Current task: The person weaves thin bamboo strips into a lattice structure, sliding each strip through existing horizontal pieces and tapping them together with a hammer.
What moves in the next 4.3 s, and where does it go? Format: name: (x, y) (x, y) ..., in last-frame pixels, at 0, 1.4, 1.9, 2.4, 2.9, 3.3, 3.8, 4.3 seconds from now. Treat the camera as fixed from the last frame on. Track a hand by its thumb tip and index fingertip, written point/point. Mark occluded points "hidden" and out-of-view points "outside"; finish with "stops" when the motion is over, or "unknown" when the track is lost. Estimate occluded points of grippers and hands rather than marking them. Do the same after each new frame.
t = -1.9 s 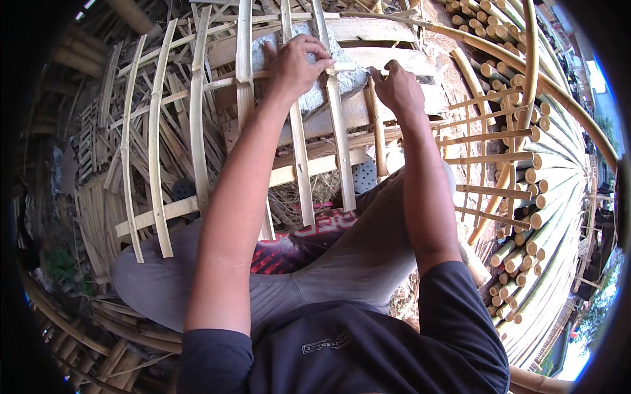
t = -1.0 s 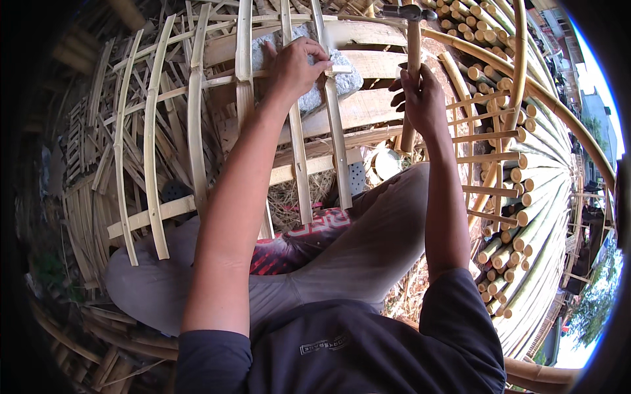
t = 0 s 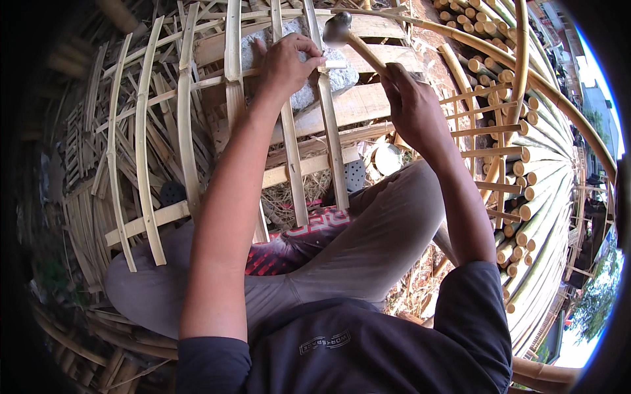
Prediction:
wooden-handled ball-peen hammer: (376, 63) (394, 47) (365, 63) (358, 71) (360, 73) (361, 71) (368, 61) (365, 62)
left hand: (325, 58)/(314, 59) (323, 58)/(312, 59) (329, 66)/(316, 51) (323, 87)/(316, 39) (317, 103)/(313, 35) (322, 106)/(314, 36) (324, 103)/(315, 34) (326, 103)/(315, 36)
right hand: (389, 82)/(391, 75) (383, 70)/(395, 70) (328, 82)/(366, 77) (324, 92)/(365, 81) (325, 91)/(365, 82) (329, 84)/(364, 82) (334, 68)/(369, 69) (334, 68)/(366, 70)

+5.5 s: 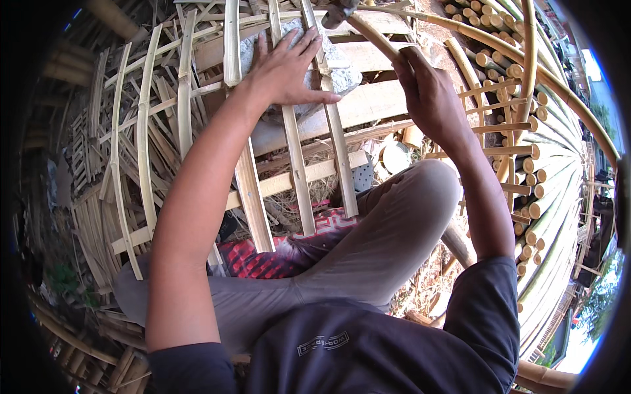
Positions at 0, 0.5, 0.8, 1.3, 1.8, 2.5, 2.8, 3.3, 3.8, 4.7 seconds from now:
wooden-handled ball-peen hammer: (387, 50) (383, 74) (417, 52) (383, 66) (428, 34) (401, 43) (417, 50) (370, 41) (343, 48) (343, 50)
right hand: (397, 67)/(399, 64) (398, 79)/(403, 77) (414, 66)/(420, 68) (392, 80)/(398, 79) (429, 49)/(426, 58) (402, 65)/(406, 64) (411, 70)/(417, 72) (341, 49)/(347, 40) (316, 54)/(330, 47) (322, 56)/(329, 49)

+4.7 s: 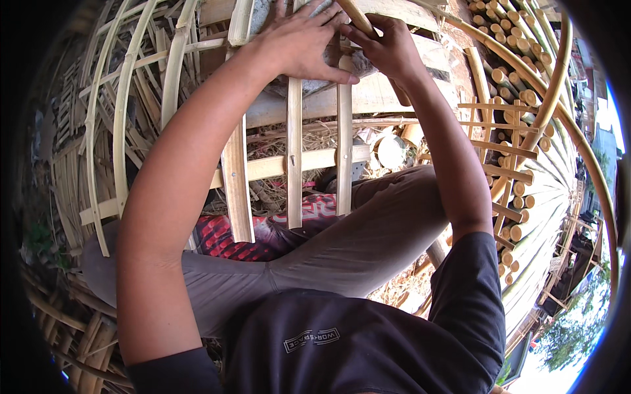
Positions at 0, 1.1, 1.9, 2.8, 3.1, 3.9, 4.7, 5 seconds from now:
wooden-handled ball-peen hammer: (368, 32) (421, 41) (410, 55) (451, 26) (425, 34) (478, 39) (471, 40) (469, 41)
right hand: (343, 32)/(352, 27) (428, 57)/(429, 61) (423, 66)/(431, 76) (443, 40)/(437, 37) (426, 50)/(433, 58) (458, 45)/(449, 62) (436, 59)/(443, 75) (443, 55)/(444, 71)

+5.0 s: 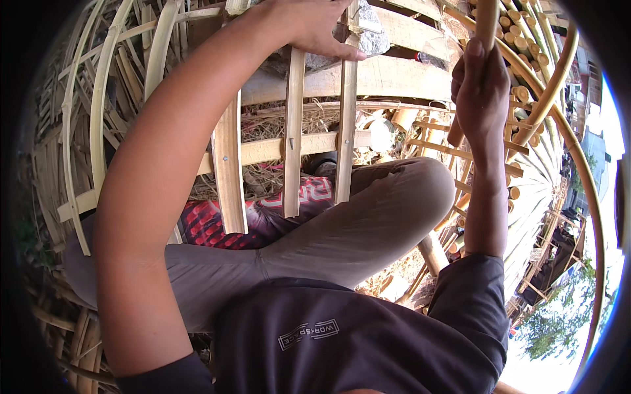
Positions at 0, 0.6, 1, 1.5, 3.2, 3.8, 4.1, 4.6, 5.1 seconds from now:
wooden-handled ball-peen hammer: (484, 37) (444, 19) (429, 20) (421, 27) (419, 33) (376, 3) (372, 5) (379, 3) (382, 5)
right hand: (457, 46)/(454, 62) (437, 24)/(442, 40) (440, 24)/(449, 47) (424, 22)/(434, 51) (410, 33)/(409, 52) (345, 14)/(362, 1) (344, 20)/(362, 8) stops

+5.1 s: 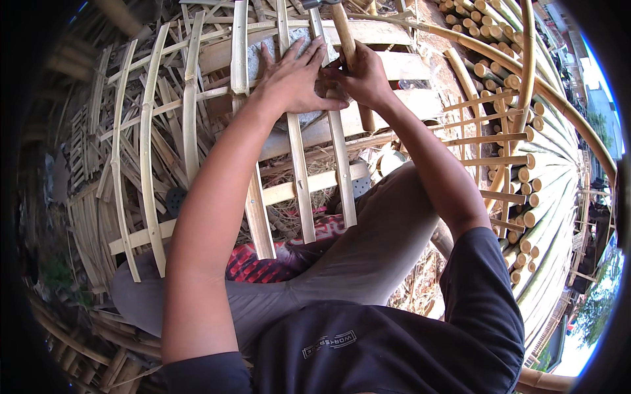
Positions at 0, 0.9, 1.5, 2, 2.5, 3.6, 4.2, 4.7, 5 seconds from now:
wooden-handled ball-peen hammer: (349, 50) (378, 67) (379, 75) (385, 66) (385, 50) (393, 47) (450, 51) (408, 95) (403, 61)
right hand: (326, 73)/(336, 58) (382, 75)/(392, 83) (384, 82)/(394, 92) (391, 80)/(402, 89) (393, 68)/(400, 72) (395, 57)/(402, 67) (427, 62)/(425, 78) (396, 107)/(402, 115) (391, 79)/(397, 92)

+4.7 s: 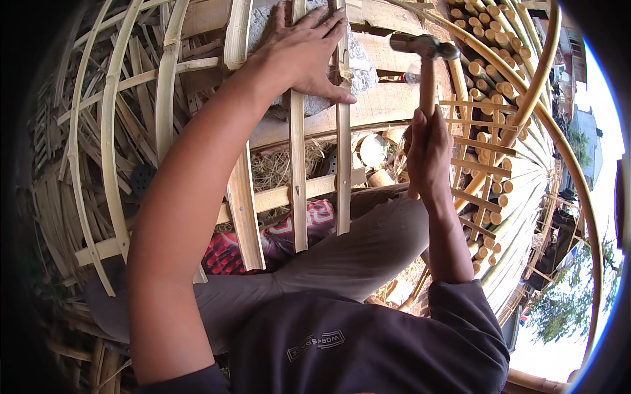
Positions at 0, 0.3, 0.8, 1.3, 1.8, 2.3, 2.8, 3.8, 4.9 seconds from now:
wooden-handled ball-peen hammer: (427, 98) (434, 63) (429, 67) (424, 78) (398, 70) (404, 73) (420, 62) (399, 48) (409, 50)
right hand: (412, 108)/(414, 117) (415, 79)/(417, 93) (419, 82)/(421, 97) (416, 87)/(422, 76) (405, 81)/(413, 73) (404, 78)/(413, 75) (410, 75)/(418, 75) (404, 52)/(417, 73) (396, 58)/(405, 73)

